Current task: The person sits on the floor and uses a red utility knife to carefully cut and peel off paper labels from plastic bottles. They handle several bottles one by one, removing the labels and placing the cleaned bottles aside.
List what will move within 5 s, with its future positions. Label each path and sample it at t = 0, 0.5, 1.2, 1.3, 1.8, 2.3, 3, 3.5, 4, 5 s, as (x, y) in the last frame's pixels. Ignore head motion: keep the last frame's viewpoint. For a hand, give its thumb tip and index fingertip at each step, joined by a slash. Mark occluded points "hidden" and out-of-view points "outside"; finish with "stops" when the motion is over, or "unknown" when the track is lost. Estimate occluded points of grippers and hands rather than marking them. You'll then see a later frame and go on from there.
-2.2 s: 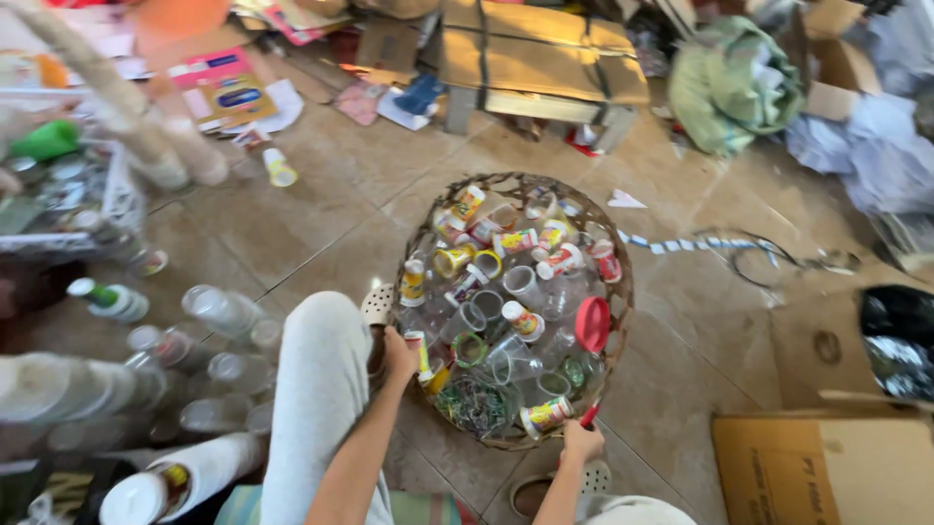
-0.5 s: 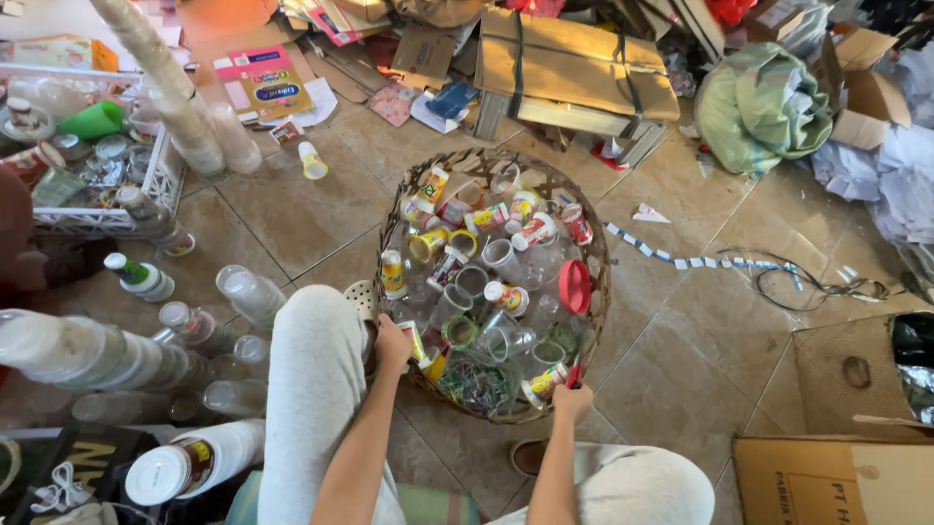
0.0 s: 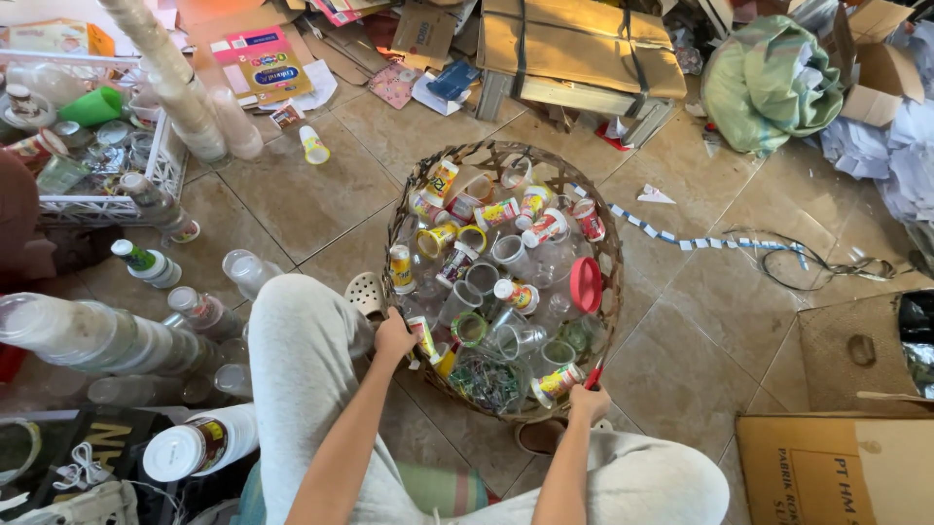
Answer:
yellow and green Teh Gelas plastic cup: (422, 337) (422, 337) (422, 337) (422, 337) (422, 337) (422, 337) (475, 279) (476, 298) (492, 281) (496, 273)
red utility knife: (593, 378) (587, 371) (584, 387) (584, 386) (584, 388) (587, 389) (589, 394) (588, 394) (624, 355) (550, 387)
left hand: (419, 331)/(395, 318) (420, 325)/(396, 311) (421, 329)/(419, 313) (424, 323)/(427, 310) (438, 326)/(438, 304) (441, 309)/(430, 294) (451, 267)/(456, 282) (458, 276)/(475, 287) (488, 263)/(512, 256) (479, 288)/(503, 271)
right hand: (583, 385)/(589, 379) (579, 379)/(580, 379) (577, 394)/(578, 392) (575, 397)/(577, 393) (571, 394)/(576, 393) (575, 394)/(579, 396) (576, 399)/(580, 401) (573, 399)/(580, 405) (640, 332)/(619, 340) (573, 374)/(563, 347)

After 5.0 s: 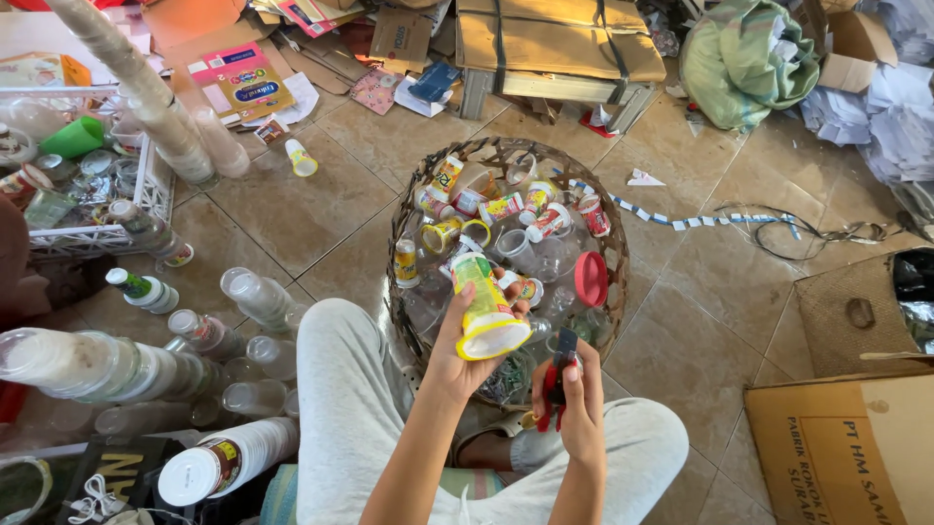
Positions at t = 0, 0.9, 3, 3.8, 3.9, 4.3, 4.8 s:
yellow and green Teh Gelas plastic cup: (483, 305) (476, 336) (428, 292) (465, 320) (456, 317) (444, 312) (440, 323)
red utility knife: (555, 382) (546, 384) (553, 484) (508, 405) (509, 405) (516, 400) (511, 391)
left hand: (474, 290)/(497, 271) (488, 340)/(453, 275) (403, 268)/(416, 263) (415, 298)/(451, 280) (397, 309)/(444, 273) (413, 302)/(425, 264) (427, 312)/(420, 285)
right hand: (576, 367)/(563, 340) (539, 386)/(535, 355) (537, 459)/(525, 422) (505, 417)/(487, 380) (503, 413)/(484, 382) (498, 404)/(484, 378) (496, 396)/(486, 371)

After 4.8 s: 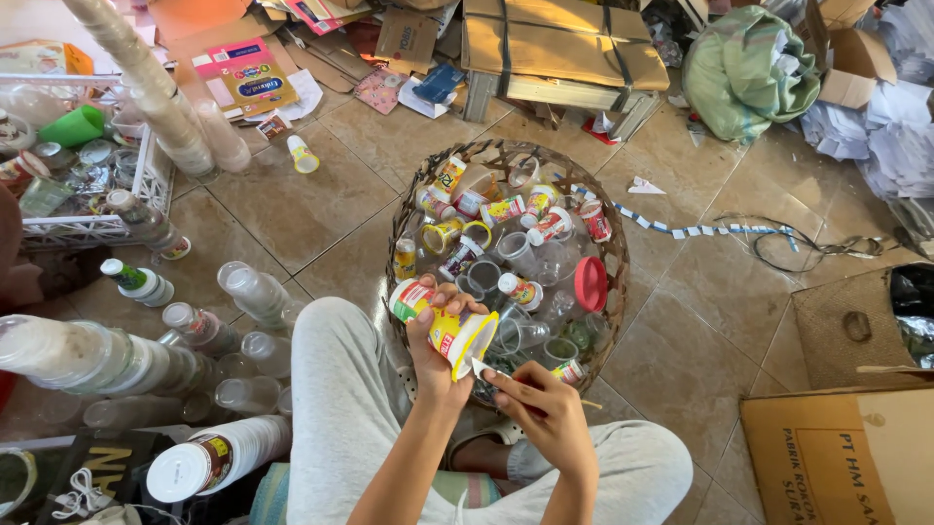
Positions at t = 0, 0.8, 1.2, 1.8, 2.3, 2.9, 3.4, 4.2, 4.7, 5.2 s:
yellow and green Teh Gelas plastic cup: (442, 325) (454, 327) (454, 323) (455, 321) (471, 321) (461, 314) (421, 291) (477, 302) (467, 312) (480, 315)
red utility knife: (511, 395) (520, 399) (523, 392) (523, 380) (526, 381) (549, 377) (528, 390) (537, 367) (522, 392) (535, 381)
left hand: (430, 314)/(424, 287) (444, 318)/(439, 289) (443, 315)/(436, 290) (454, 315)/(440, 290) (457, 303)/(453, 288) (447, 292)/(456, 288) (408, 273)/(414, 268) (467, 285)/(482, 286) (466, 304)/(480, 296) (479, 299)/(489, 294)
right hand: (495, 400)/(487, 374) (507, 404)/(498, 380) (508, 393)/(501, 370) (505, 381)/(500, 359) (505, 378)/(509, 349) (529, 360)/(523, 334) (512, 366)/(508, 369) (546, 358)/(540, 327) (498, 389)/(493, 366) (515, 374)/(513, 352)

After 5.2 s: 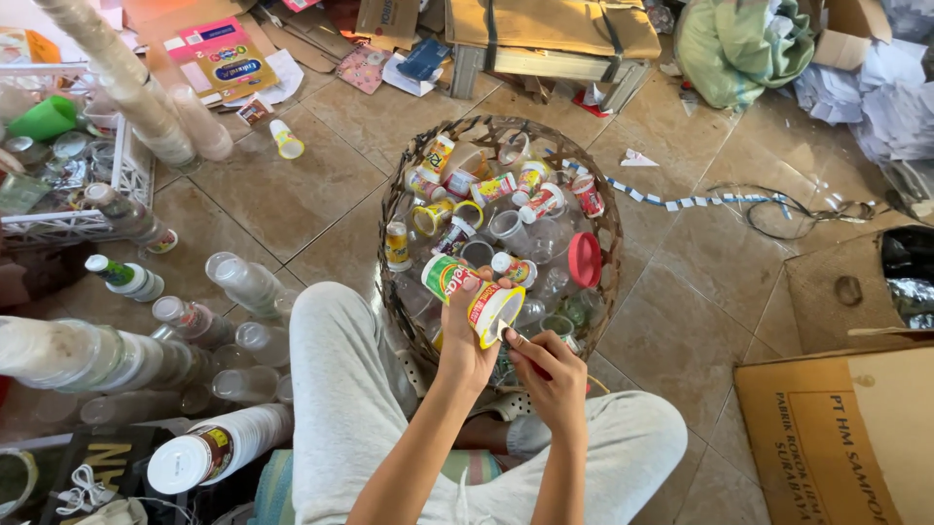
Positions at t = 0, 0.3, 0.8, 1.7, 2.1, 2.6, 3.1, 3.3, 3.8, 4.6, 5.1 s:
yellow and green Teh Gelas plastic cup: (473, 298) (472, 300) (487, 309) (476, 303) (492, 290) (460, 296) (465, 298) (466, 301) (472, 302) (482, 312) (481, 311)
left hand: (471, 281)/(482, 276) (471, 284)/(482, 276) (490, 284)/(496, 286) (479, 284)/(492, 265) (480, 287)/(508, 271) (447, 271)/(453, 270) (454, 268)/(460, 276) (453, 272)/(458, 283) (463, 273)/(471, 282) (472, 285)/(478, 295) (474, 280)/(480, 293)
right hand: (510, 355)/(508, 333) (509, 348)/(509, 329) (527, 336)/(523, 320) (520, 359)/(513, 339) (523, 352)/(519, 332) (498, 345)/(495, 327) (501, 337)/(496, 320) (501, 334)/(498, 317) (508, 344)/(504, 329) (520, 334)/(518, 320) (522, 337)/(519, 322)

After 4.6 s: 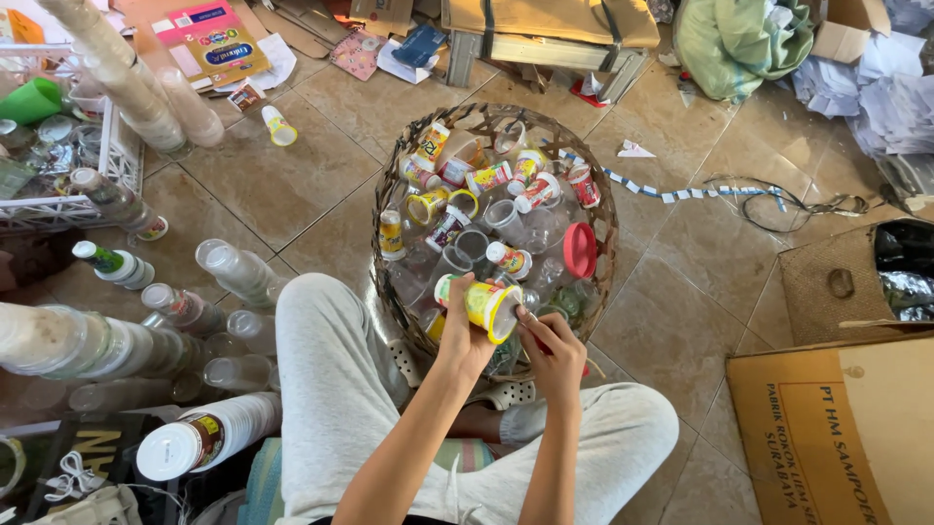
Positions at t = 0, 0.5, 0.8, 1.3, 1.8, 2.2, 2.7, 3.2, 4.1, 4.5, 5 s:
yellow and green Teh Gelas plastic cup: (479, 303) (478, 302) (473, 299) (439, 285) (432, 278) (472, 279) (456, 318) (466, 331) (471, 338) stops
red utility knife: (539, 341) (540, 343) (532, 339) (534, 331) (520, 344) (536, 350) (537, 375) stops
left hand: (469, 275)/(475, 286) (471, 271)/(477, 284) (467, 266)/(473, 282) (423, 257)/(431, 271) (402, 247)/(422, 257) (449, 263)/(447, 232) (487, 307)/(432, 274) (483, 315)/(446, 294) (496, 329)/(458, 305) (489, 326)/(450, 305) (488, 327)/(451, 307)
right hand: (518, 326)/(516, 311) (519, 329)/(516, 314) (516, 324)/(513, 310) (517, 324)/(515, 308) (508, 335)/(507, 333) (544, 323)/(545, 300) (515, 370)/(518, 352) (515, 371)/(520, 360) (530, 378)/(527, 363) stops

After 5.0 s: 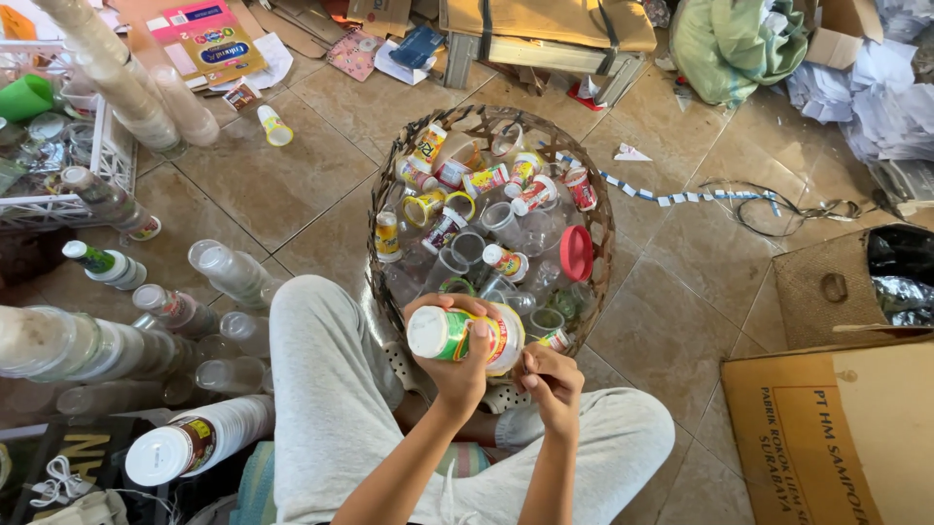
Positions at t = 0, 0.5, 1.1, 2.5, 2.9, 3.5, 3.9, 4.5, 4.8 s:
yellow and green Teh Gelas plastic cup: (466, 337) (465, 333) (466, 325) (458, 313) (452, 324) (450, 326) (444, 325) (477, 336) (467, 333)
red utility knife: (530, 373) (525, 375) (528, 362) (525, 367) (513, 366) (516, 369) (512, 364) (526, 368) (520, 369)
left hand: (486, 323)/(449, 303) (484, 318)/(451, 297) (486, 311)/(452, 291) (435, 299)/(438, 272) (470, 305)/(433, 286) (476, 313)/(435, 298) (470, 308)/(430, 290) (504, 326)/(465, 305) (495, 325)/(457, 304)
right hand: (525, 377)/(523, 365) (521, 375)/(519, 364) (520, 363)/(519, 352) (504, 364)/(511, 347) (503, 370)/(516, 375) (509, 374)/(513, 370) (506, 368)/(514, 369) (524, 371)/(528, 366) (517, 372)/(522, 369)

